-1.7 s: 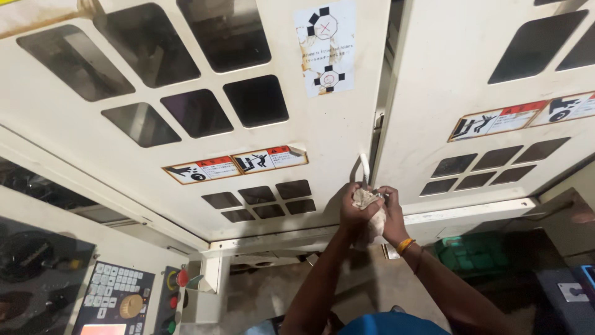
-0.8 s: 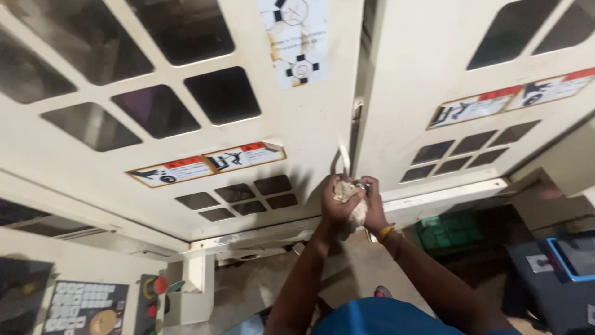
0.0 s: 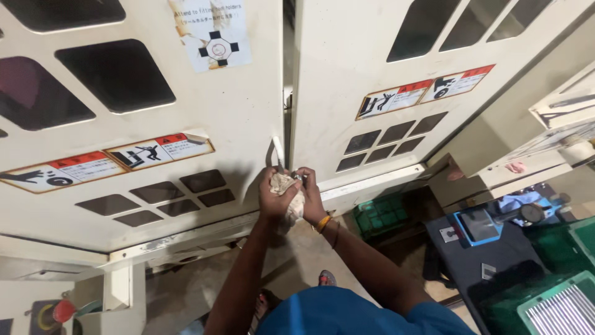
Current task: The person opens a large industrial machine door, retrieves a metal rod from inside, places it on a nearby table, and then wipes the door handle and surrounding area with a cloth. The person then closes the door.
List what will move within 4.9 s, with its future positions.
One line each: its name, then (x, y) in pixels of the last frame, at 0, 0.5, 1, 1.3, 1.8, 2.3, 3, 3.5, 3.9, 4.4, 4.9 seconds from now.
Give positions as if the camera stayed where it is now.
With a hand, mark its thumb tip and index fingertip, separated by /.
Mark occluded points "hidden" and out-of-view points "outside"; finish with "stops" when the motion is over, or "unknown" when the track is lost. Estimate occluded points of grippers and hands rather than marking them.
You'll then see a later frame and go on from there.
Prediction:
crumpled beige cloth: (289, 196) (287, 194) (289, 194) (289, 200) (290, 200) (287, 201) (219, 222) (135, 233) (284, 232) (359, 239) (375, 243)
cream sliding machine door with yellow sign: (107, 126) (107, 126) (107, 126) (107, 126) (107, 126) (82, 119) (25, 142) (14, 204) hidden hidden hidden
cream sliding machine door with windows: (418, 70) (418, 70) (418, 70) (418, 70) (418, 70) (391, 72) (431, 109) (430, 126) (458, 94) stops
left hand: (297, 184)/(285, 174) (295, 184)/(282, 173) (297, 184)/(282, 174) (298, 185)/(286, 174) (299, 187)/(287, 177) (298, 186)/(289, 175) (212, 208)/(195, 197) (112, 229)/(94, 226) (275, 212)/(265, 202) (361, 226)/(355, 212) (378, 230)/(372, 216)
right hand: (292, 186)/(298, 173) (286, 194)/(296, 173) (287, 191)/(298, 173) (290, 188)/(299, 172) (293, 188)/(299, 174) (287, 194)/(299, 174) (376, 161)/(382, 151) (393, 163)/(421, 147) (458, 235)/(467, 231) (539, 304)/(548, 309) (512, 323)/(523, 325)

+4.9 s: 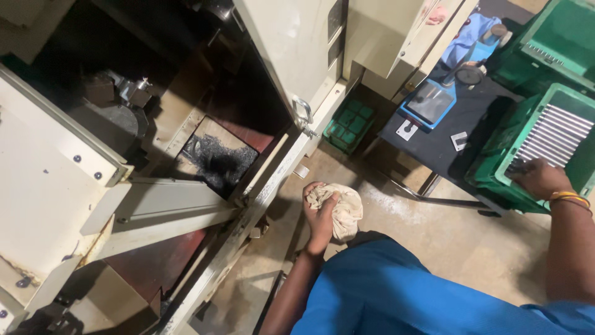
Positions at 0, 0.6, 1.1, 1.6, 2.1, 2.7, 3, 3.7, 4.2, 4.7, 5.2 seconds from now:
crumpled beige cloth: (339, 209) (345, 204) (345, 203) (344, 206) (344, 204) (345, 203) (333, 210) (253, 310) outside outside outside
shiny metal rod: hidden hidden hidden hidden hidden (502, 142) (315, 180) hidden hidden hidden hidden
shiny metal rod: hidden hidden hidden hidden hidden (497, 151) (314, 186) (214, 267) (96, 260) (82, 241) (91, 244)
left hand: (335, 195)/(322, 184) (340, 191)/(328, 179) (339, 189)/(327, 178) (339, 191)/(327, 180) (338, 190)/(326, 179) (342, 187)/(331, 172) (320, 190)/(315, 176) (216, 316)/(218, 312) (196, 332)/(199, 333) outside outside
right hand: (506, 173)/(517, 166) (504, 166)/(519, 173) (522, 171)/(544, 179) (518, 173)/(551, 185) (515, 178)/(540, 181) (515, 165)/(522, 168) (334, 193)/(333, 187) (210, 264)/(207, 264) (74, 257)/(80, 255) (85, 213)/(75, 236) (77, 235)/(73, 237)

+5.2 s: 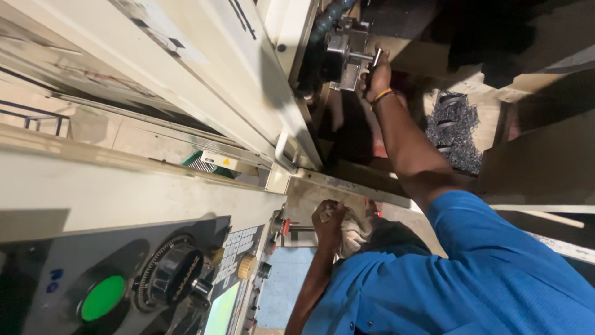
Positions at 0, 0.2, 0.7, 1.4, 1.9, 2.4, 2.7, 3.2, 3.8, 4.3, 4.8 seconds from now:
crumpled beige cloth: (349, 232) (343, 214) (329, 206) (404, 237) (506, 270) (511, 282) (554, 316) (589, 333) outside (584, 284) (548, 251)
cream sliding machine door with yellow sign: (167, 79) (167, 79) (161, 71) (279, 70) (418, 104) (476, 172) stops
shiny metal rod: (374, 65) (373, 65) (376, 78) (449, 209) (543, 248) outside outside outside outside outside hidden
left hand: (341, 205)/(340, 206) (329, 194)/(322, 189) (320, 185)/(314, 190) (408, 222)/(397, 220) (519, 256)/(513, 251) (508, 267)/(500, 271) (556, 298)/(556, 302) outside outside (585, 255)/(579, 247) (552, 221)/(545, 214)
right hand: (387, 51)/(375, 45) (388, 51)/(376, 45) (382, 66)/(376, 65) (440, 209)/(436, 206) (534, 245)/(526, 253) outside outside outside outside outside outside

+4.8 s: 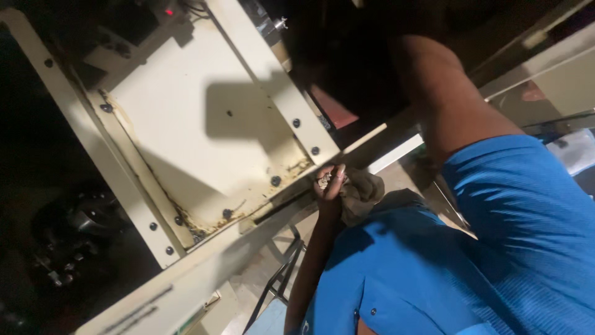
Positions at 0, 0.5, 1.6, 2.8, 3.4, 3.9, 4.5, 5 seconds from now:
crumpled beige cloth: (359, 192) (355, 192) (360, 196) (330, 233) (336, 249) outside outside (338, 273)
cream sliding machine door with yellow sign: (186, 293) (186, 293) (186, 293) (142, 261) (210, 232) (162, 226) stops
cream sliding machine door with windows: (530, 37) hidden hidden (438, 85) (369, 99) (312, 84) stops
shiny metal rod: hidden hidden hidden (368, 196) (307, 284) outside outside (366, 256)
left hand: (341, 171)/(337, 167) (335, 171)/(331, 165) (340, 179)/(337, 176) (330, 227)/(300, 213) (350, 254)/(296, 215) (260, 330)/(241, 329) outside/(228, 332) (318, 253)/(320, 238)
right hand: (334, 38)/(340, 25) (339, 29)/(349, 14) (334, 30)/(351, 18) (358, 190)/(360, 178) (332, 202)/(320, 191) outside outside (365, 264)/(370, 258)

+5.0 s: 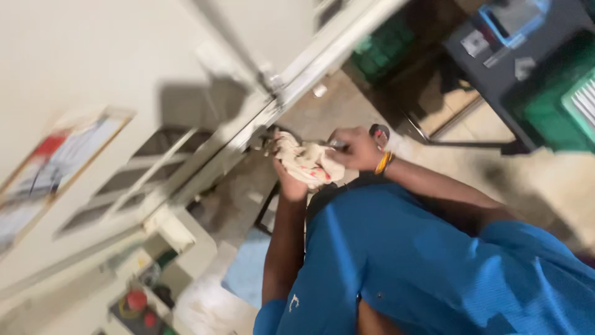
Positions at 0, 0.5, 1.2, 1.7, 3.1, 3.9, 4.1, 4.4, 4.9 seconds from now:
crumpled beige cloth: (307, 161) (404, 117) (441, 80) (462, 47) (416, 107) (427, 110) (429, 112) (422, 108) (424, 108)
shiny metal rod: (335, 145) (515, 65) (536, 45) (536, 33) (484, 110) (500, 89) (499, 70) (498, 63) (485, 82)
slotted metal gauge plate: (474, 43) (474, 43) (474, 43) (474, 43) (474, 43) (460, 69) (469, 80) (459, 78) (472, 87)
left hand: (285, 140)/(285, 129) (384, 80)/(393, 79) (420, 39)/(431, 44) (453, 21)/(449, 11) (455, 77)/(423, 67) (442, 80)/(436, 85) (446, 84)/(443, 88) (436, 83)/(443, 79) (456, 90)/(452, 93)
right hand: (334, 152)/(338, 147) (508, 66)/(515, 62) (523, 46)/(534, 43) (525, 34)/(535, 32) (468, 113)/(472, 118) (506, 100)/(500, 94) (509, 79)/(501, 75) (505, 70)/(501, 65) (480, 83)/(476, 86)

